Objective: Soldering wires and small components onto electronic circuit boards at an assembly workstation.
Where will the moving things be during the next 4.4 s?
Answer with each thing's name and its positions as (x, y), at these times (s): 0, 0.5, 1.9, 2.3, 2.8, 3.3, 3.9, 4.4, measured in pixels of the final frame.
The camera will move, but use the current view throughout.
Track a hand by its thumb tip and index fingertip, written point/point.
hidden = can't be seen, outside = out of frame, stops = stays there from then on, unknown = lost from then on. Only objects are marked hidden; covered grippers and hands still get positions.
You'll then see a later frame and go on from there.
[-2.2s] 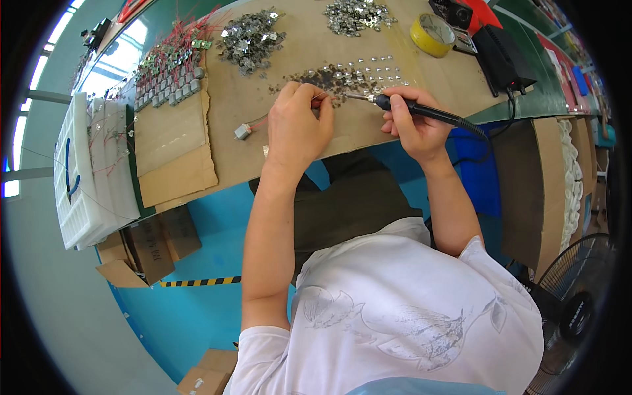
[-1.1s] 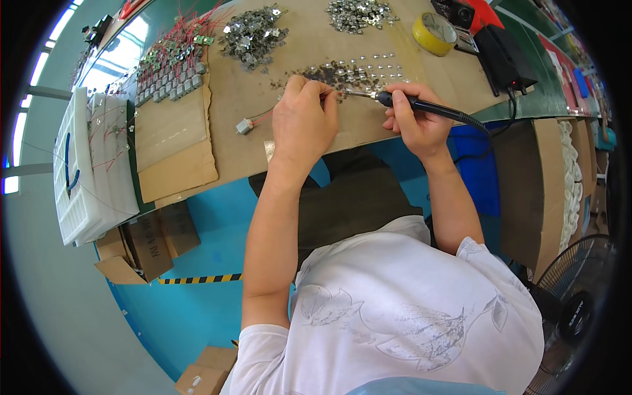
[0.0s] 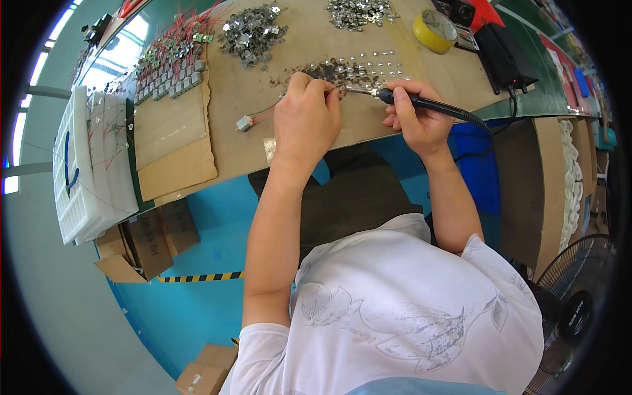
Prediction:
black soldering iron: (399, 98) (410, 82) (326, 23) (384, 48) (388, 57) (386, 57) (381, 61) (394, 65)
small motor wired to green circuit board: (244, 122) (245, 123) (265, 114) (248, 121) (244, 124) (248, 120) (253, 122) (78, 72)
left hand: (335, 92)/(330, 91) (334, 92)/(328, 91) (348, 94)/(343, 92) (341, 92)/(335, 90) (335, 95)/(328, 90) (265, 114)/(250, 103) (255, 121)/(244, 117) (72, 78)/(70, 86)
right hand: (394, 91)/(390, 85) (405, 79)/(401, 69) (314, 30)/(298, 15) (357, 64)/(357, 42) (362, 71)/(363, 48) (361, 71)/(362, 49) (357, 75)/(363, 56) (362, 73)/(368, 57)

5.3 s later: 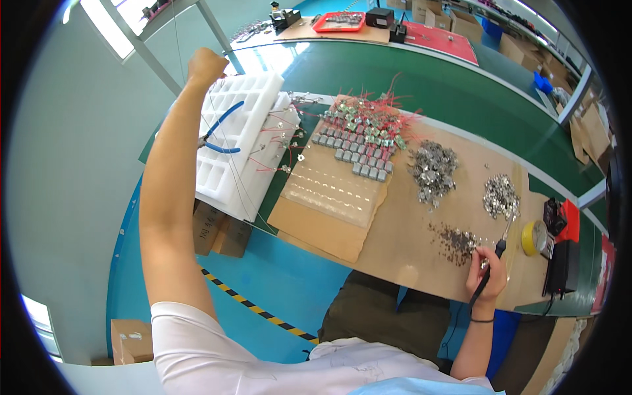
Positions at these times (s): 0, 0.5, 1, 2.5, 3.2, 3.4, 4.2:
black soldering iron: (495, 258) (489, 250) (475, 240) (497, 255) (477, 249) stops
small motor wired to green circuit board: hidden hidden hidden (376, 254) (411, 265) stops
left hand: (220, 62)/(216, 71) (310, 119)/(304, 122) (302, 132)/(300, 131) (381, 264)/(386, 254) (454, 192)/(449, 194) (453, 203)/(450, 202) (449, 216)/(445, 215)
right hand: (475, 253)/(483, 247) (474, 247)/(481, 242) (462, 251)/(468, 237) (478, 254)/(492, 246) (457, 254)/(467, 242) stops

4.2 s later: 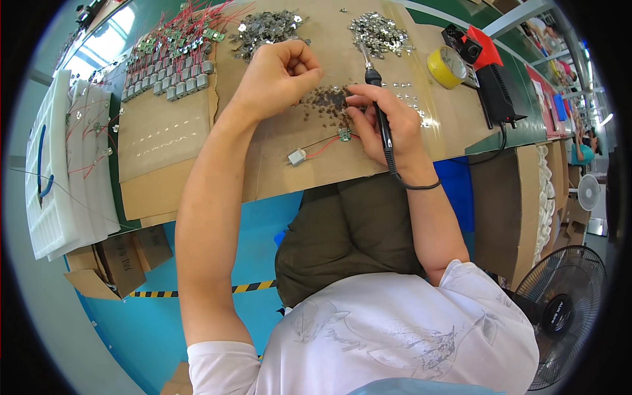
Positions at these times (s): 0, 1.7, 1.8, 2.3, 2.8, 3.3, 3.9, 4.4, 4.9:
black soldering iron: (376, 93) (396, 129) (396, 129) (395, 129) (411, 120) (406, 123) (398, 129) (409, 119) (376, 120)
thin solder wire: (324, 76) (332, 109) (332, 109) (334, 110) (333, 103) (337, 105) (337, 109) (339, 100) hidden
left hand: (318, 74)/(312, 75) (322, 107)/(316, 106) (322, 107)/(316, 106) (324, 110)/(320, 106) (325, 102)/(319, 101) (328, 106)/(323, 104) (329, 108)/(324, 105) (331, 98)/(323, 99) (309, 67)/(321, 64)
right hand: (356, 109)/(353, 89) (393, 123)/(388, 115) (393, 123)/(388, 116) (392, 124)/(388, 116) (410, 120)/(406, 104) (414, 119)/(401, 109) (399, 120)/(388, 116) (408, 123)/(403, 105) (363, 136)/(362, 118)

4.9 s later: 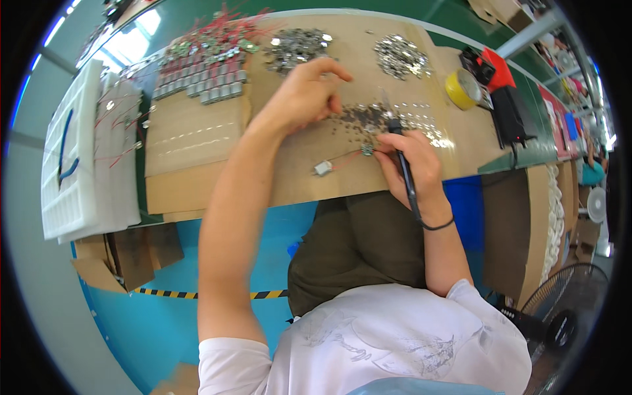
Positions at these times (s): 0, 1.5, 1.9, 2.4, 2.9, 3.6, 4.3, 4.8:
black soldering iron: (397, 139) (411, 134) (417, 151) (415, 152) (415, 152) (413, 152) (390, 92) (386, 97)
small motor wired to green circuit board: (323, 168) (311, 171) stops
left hand: (337, 86)/(348, 84) (352, 130)/(345, 125) stops
right hand: (384, 154)/(385, 137) (400, 145)/(404, 122) (421, 147)/(412, 137) (414, 147)/(409, 140) (414, 148)/(409, 140) (413, 149)/(408, 141) (380, 103)/(374, 90) (380, 115)/(372, 98)

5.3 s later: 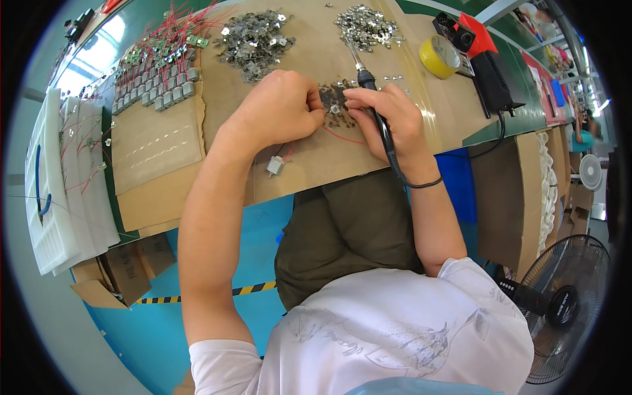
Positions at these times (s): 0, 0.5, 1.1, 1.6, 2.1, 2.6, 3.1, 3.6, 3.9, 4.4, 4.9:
black soldering iron: (371, 93) (368, 98) (362, 99) (372, 93) (370, 93) (414, 100) (409, 129) (400, 130) stops
thin solder wire: hidden hidden hidden hidden hidden (302, 52) (335, 93) (331, 103) (332, 104) (332, 104) (339, 106)
left hand: (316, 112)/(308, 110) (315, 113)/(308, 110) (316, 111)/(308, 109) (312, 109)/(303, 106) (286, 88)/(278, 84) (312, 62)/(305, 54) (327, 90)/(320, 91) (328, 103)/(322, 98) (326, 105)/(322, 98) (329, 105)/(324, 99) (334, 107)/(328, 101)
right hand: (359, 109)/(352, 93) (356, 113)/(349, 98) (351, 115)/(342, 101) (359, 110)/(353, 93) (361, 107)/(352, 92) (407, 110)/(407, 82) (407, 122)/(402, 116) (399, 123)/(394, 119) stops

